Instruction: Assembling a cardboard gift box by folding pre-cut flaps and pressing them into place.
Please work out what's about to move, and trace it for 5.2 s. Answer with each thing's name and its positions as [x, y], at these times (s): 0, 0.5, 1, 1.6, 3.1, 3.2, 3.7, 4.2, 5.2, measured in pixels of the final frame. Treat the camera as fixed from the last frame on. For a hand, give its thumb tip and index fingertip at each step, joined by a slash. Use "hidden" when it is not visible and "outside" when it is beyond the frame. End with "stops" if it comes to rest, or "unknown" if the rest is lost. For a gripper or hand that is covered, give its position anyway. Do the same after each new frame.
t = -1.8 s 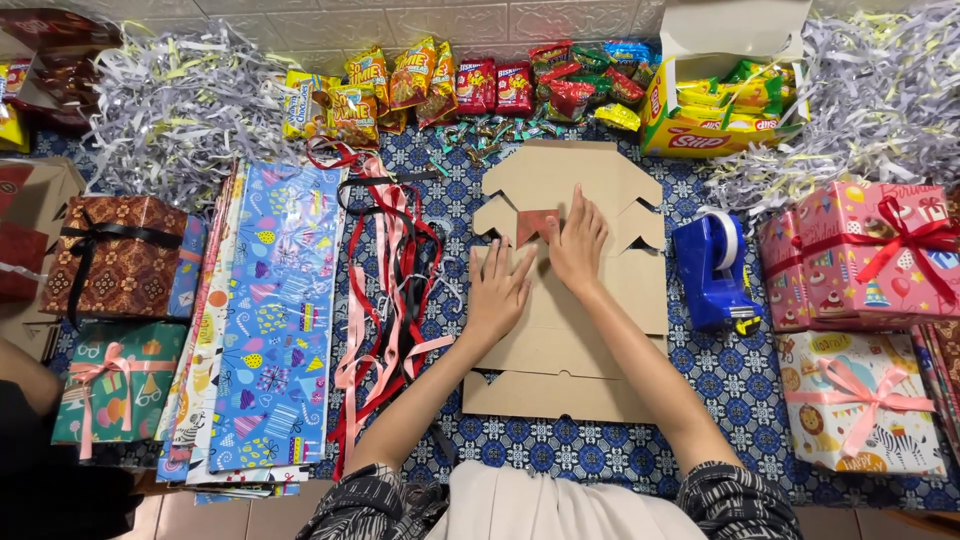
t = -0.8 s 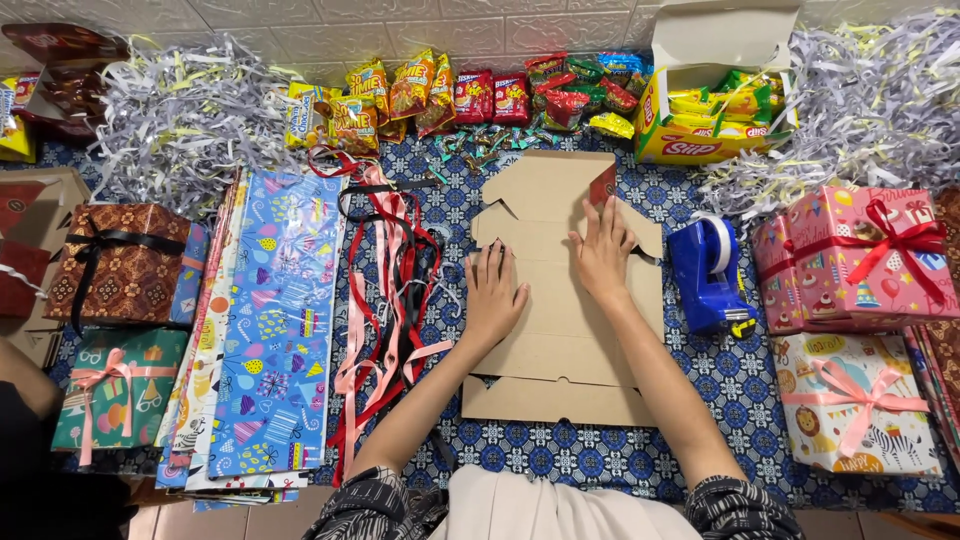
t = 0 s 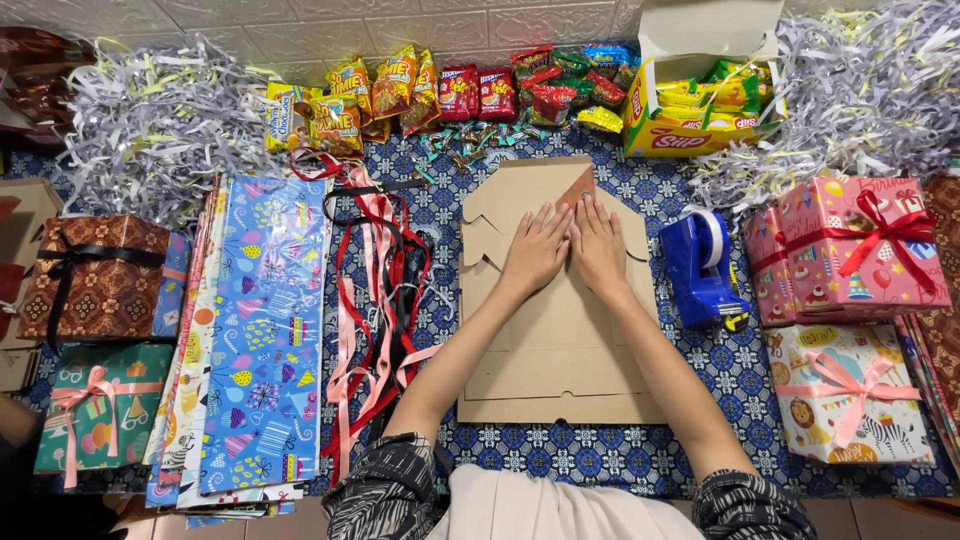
left hand: [567, 244]/[571, 213] [566, 245]/[568, 215] [539, 237]/[528, 196] [497, 218]/[476, 175] [518, 261]/[504, 230] [516, 265]/[501, 234] [517, 271]/[505, 242] [512, 274]/[491, 238] [517, 231]/[530, 218]
right hand: [570, 227]/[578, 202] [572, 201]/[577, 174] [555, 236]/[563, 214] [570, 231]/[589, 204] [488, 203]/[490, 178] [485, 197]/[491, 173] [500, 241]/[494, 216] [491, 228]/[490, 202] [513, 268]/[508, 251]

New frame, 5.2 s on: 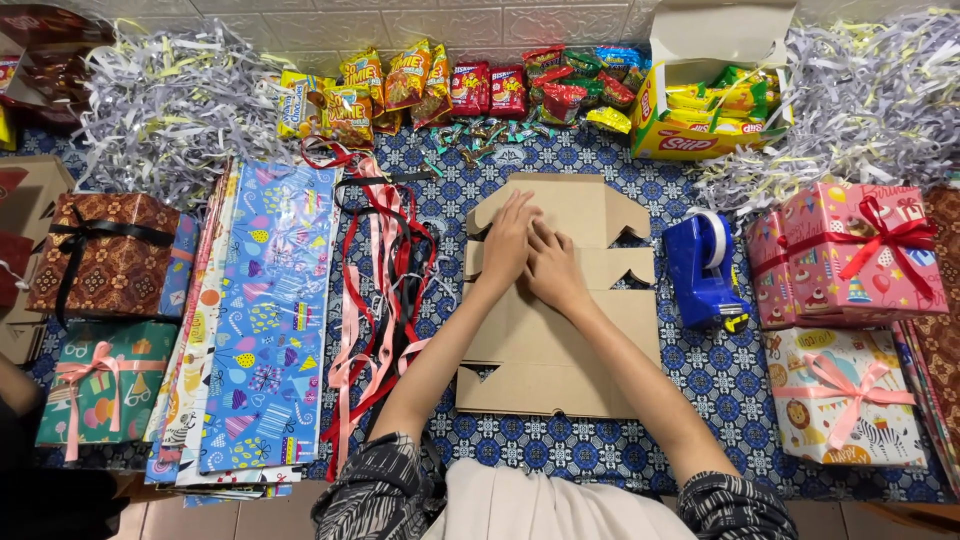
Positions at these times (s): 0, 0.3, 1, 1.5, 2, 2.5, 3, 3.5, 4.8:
cardboard gift box blank with red printed outside: [558, 294] [560, 292] [561, 294] [560, 295] [559, 294] [558, 295] [573, 324] [574, 325] [557, 297]
left hand: [525, 224]/[539, 212] [531, 197]/[530, 174] [547, 207]/[538, 183] [581, 209]/[575, 186] [522, 213]/[519, 186] [523, 215]/[519, 186] [573, 318]/[574, 282] [571, 341]/[575, 304] [575, 316]/[561, 290]
right hand: [520, 261]/[515, 244] [530, 255]/[521, 250] [576, 210]/[594, 182] [576, 207]/[580, 183] [519, 196]/[534, 180] [580, 196]/[580, 180] [546, 206]/[552, 193] [556, 200]/[563, 203] [550, 356]/[550, 310]

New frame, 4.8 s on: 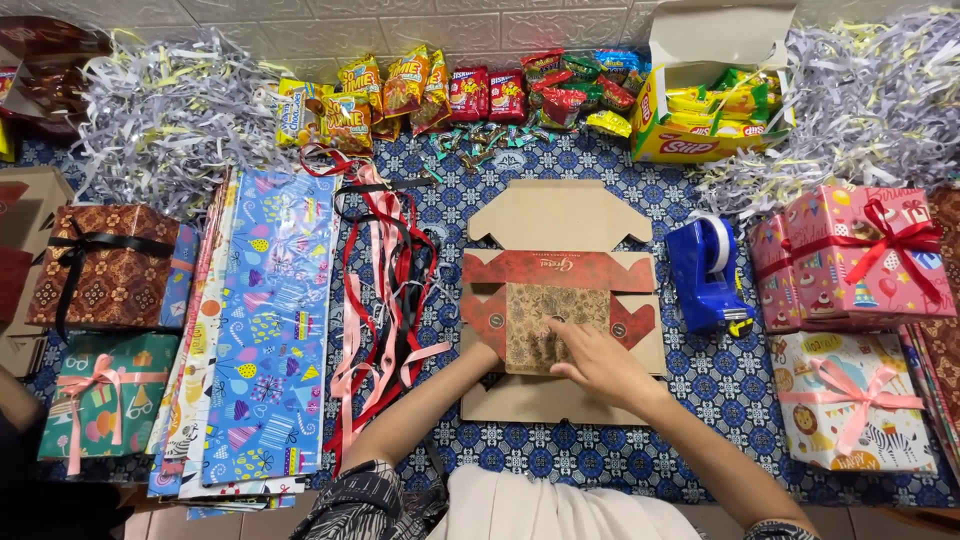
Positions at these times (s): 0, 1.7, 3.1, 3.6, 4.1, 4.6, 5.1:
cardboard gift box blank with red printed outside: [558, 307] [557, 312] [558, 314] [559, 315] [559, 313] [560, 303] [552, 281]
left hand: [576, 326]/[562, 299] [536, 289]/[542, 258] [512, 291]/[512, 258] [506, 296]/[505, 265] [487, 311]/[499, 292] [480, 292]/[465, 256] [516, 328]/[518, 298]
right hand: [551, 367]/[551, 320] [521, 288]/[525, 251] [524, 296]/[534, 261] [606, 321]/[623, 275] [608, 381]/[611, 324] [652, 224]/[645, 219] [615, 163]/[615, 163]

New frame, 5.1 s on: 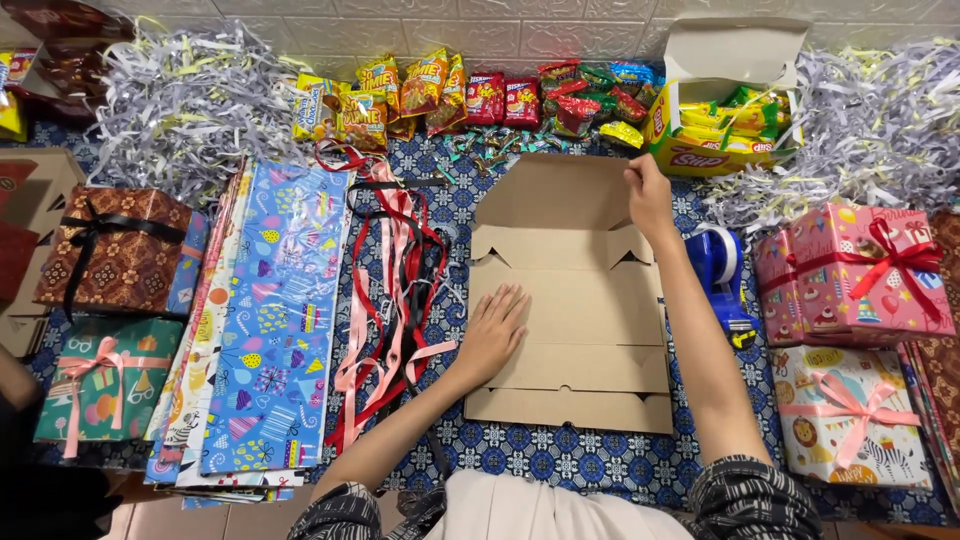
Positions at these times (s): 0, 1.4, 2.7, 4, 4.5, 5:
cardboard gift box blank with red printed outside: [564, 282] [569, 303] [569, 311] [565, 288] [571, 284] [570, 279]
left hand: [526, 327]/[530, 297] [546, 264]/[537, 230] [534, 272]/[527, 239] [556, 299]/[565, 267] [599, 245]/[600, 217] [595, 240]/[597, 216]
right hand: [631, 169]/[631, 169] [618, 292]/[600, 281] [607, 276]/[633, 247] [654, 194]/[641, 198] [631, 220]/[633, 232] [638, 206]/[645, 226]

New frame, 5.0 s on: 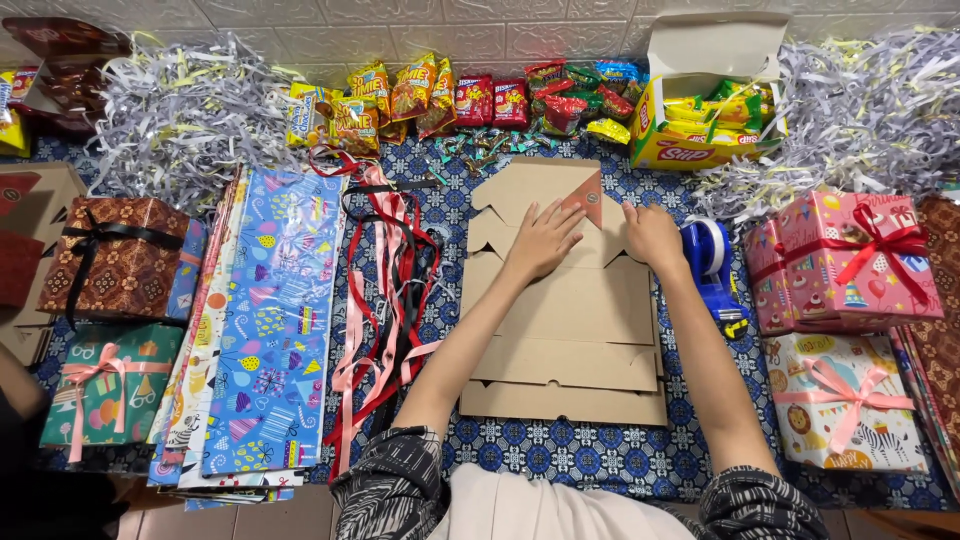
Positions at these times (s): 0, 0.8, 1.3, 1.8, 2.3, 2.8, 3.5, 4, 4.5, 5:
cardboard gift box blank with red printed outside: [561, 276] [558, 281] [551, 280] [543, 275] [541, 275] [539, 276] [538, 284] [558, 296] [549, 271] [548, 276]
left hand: [583, 236]/[585, 213] [585, 232]/[584, 213] [586, 246]/[586, 218] [593, 241]/[587, 216] [597, 243]/[594, 214] [596, 243]/[593, 214] [487, 194]/[484, 199] [523, 237]/[510, 227] [508, 246]/[487, 228] [525, 261]/[518, 224]
right hand: [625, 202]/[633, 222] [599, 231]/[597, 240] [616, 247]/[603, 261] [632, 327]/[642, 349] [596, 318]/[598, 331] [562, 315]/[585, 281] [528, 188]/[530, 184] [528, 207]/[535, 202] [530, 198]/[519, 195] [519, 210]/[527, 217]

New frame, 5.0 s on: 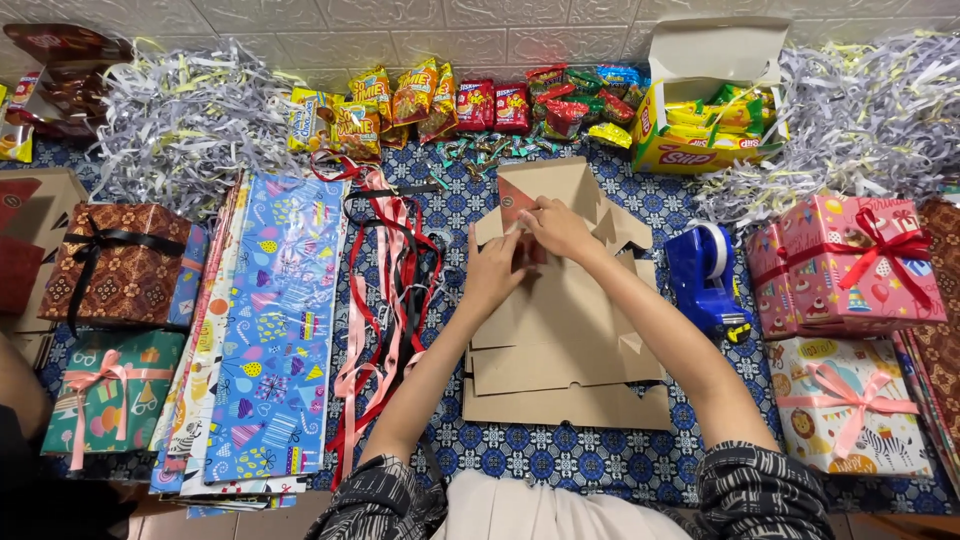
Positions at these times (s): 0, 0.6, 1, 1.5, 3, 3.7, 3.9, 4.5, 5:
cardboard gift box blank with red printed outside: [552, 280] [553, 283] [565, 282] [565, 280] [565, 278] [560, 291] [552, 272] [527, 235] [528, 230]
left hand: [529, 265]/[522, 229] [500, 286]/[483, 273] [534, 305]/[532, 291] [517, 348]/[501, 351] [525, 310]/[523, 269] [522, 319]/[515, 322] [531, 328]/[518, 344] [541, 282]/[536, 279] [543, 266]/[535, 267]
right hand: [523, 215]/[530, 222] [531, 254]/[527, 216] [529, 250]/[529, 219] [528, 254]/[523, 217] [594, 324]/[619, 291] [644, 319]/[646, 318] [668, 295]/[667, 295] [620, 303]/[631, 281] [593, 275]/[595, 274]

